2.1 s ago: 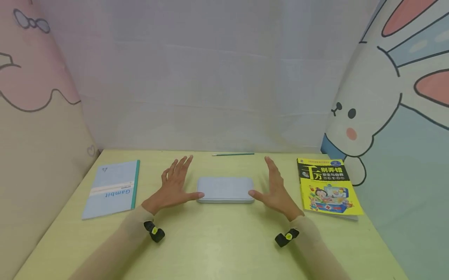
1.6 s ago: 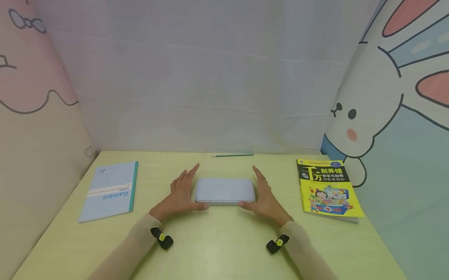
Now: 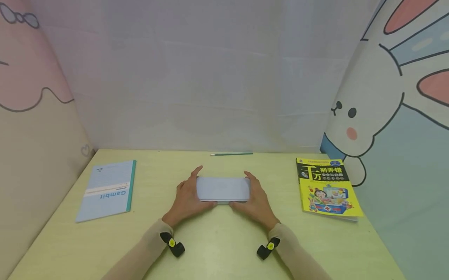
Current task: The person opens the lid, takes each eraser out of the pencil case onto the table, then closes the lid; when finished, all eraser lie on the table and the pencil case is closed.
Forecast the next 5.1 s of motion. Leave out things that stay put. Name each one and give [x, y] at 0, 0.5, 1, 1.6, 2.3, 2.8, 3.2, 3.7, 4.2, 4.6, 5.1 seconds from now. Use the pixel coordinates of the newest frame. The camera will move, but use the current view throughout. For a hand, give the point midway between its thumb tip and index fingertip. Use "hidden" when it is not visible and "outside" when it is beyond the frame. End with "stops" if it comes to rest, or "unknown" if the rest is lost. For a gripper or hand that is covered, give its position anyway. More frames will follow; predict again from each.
light blue pencil case: [224, 191] [222, 189] [223, 190] [223, 188] [223, 183] stops
left hand: [208, 184] [205, 183] [198, 183] [198, 183] [202, 184] [202, 187] stops
right hand: [237, 187] [236, 186] [239, 179] [238, 164] [238, 153] [242, 159] [241, 162] [240, 163] [247, 163] [239, 172] [230, 183]

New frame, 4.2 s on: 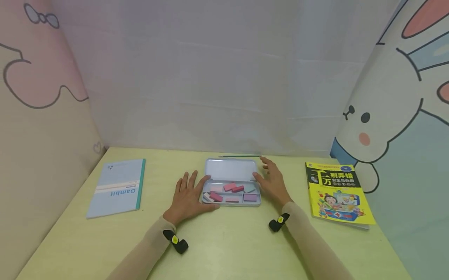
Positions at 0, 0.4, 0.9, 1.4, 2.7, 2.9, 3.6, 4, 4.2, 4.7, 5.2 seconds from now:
dark pink eraser: [238, 189] [238, 189] [238, 189] [237, 188] [266, 175] stops
right hand: [256, 165] [248, 174] [239, 185] [238, 188] [267, 173] [266, 175] [266, 174] [266, 173] [266, 173] [256, 181] [251, 187]

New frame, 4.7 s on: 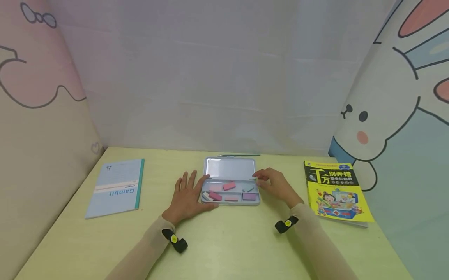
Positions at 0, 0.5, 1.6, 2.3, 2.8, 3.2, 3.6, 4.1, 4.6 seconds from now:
light blue eraser: [248, 187] [248, 187] [253, 181] [273, 172] [276, 176] stops
right hand: [255, 180] [250, 186] [257, 179] [276, 171] [279, 174] [279, 175] [279, 174] [274, 177] [262, 190]

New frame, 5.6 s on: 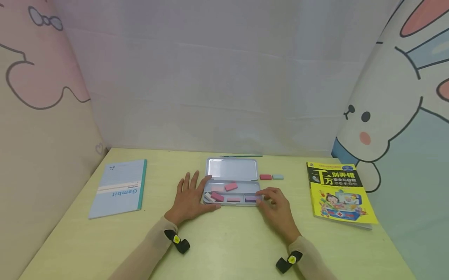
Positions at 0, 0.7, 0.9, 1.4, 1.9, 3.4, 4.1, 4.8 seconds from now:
purple eraser: [250, 198] [250, 199] [250, 199] [251, 199] [257, 199] [272, 188] [267, 183] [266, 184]
right hand: [255, 198] [254, 199] [253, 201] [255, 200] [266, 191] [273, 188] [268, 182] [269, 185]

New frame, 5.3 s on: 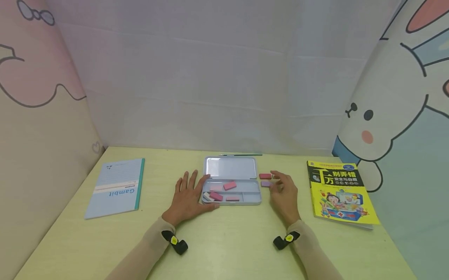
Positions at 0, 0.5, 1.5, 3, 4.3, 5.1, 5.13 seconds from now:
pale pink eraser: [232, 198] [232, 198] [232, 198] [234, 196] [276, 178] [281, 184] [281, 184]
right hand: [270, 177] [257, 179] [235, 197] [236, 197] [276, 176] [280, 183] [280, 183]

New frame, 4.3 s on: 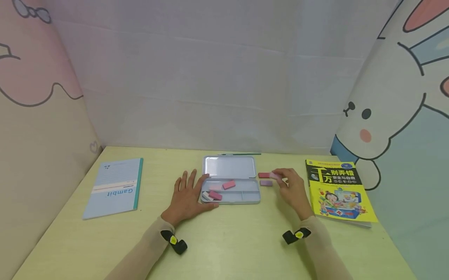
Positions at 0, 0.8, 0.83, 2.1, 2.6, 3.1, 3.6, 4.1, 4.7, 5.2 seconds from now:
bright pink eraser: [229, 184] [229, 184] [229, 184] [229, 184] [229, 184] [229, 184] [229, 184] [228, 185] [229, 184] [237, 179]
right hand: [275, 175] [279, 182] [279, 182] [266, 176] [246, 180] [238, 183] [231, 184] [230, 185] [230, 184] [238, 180]

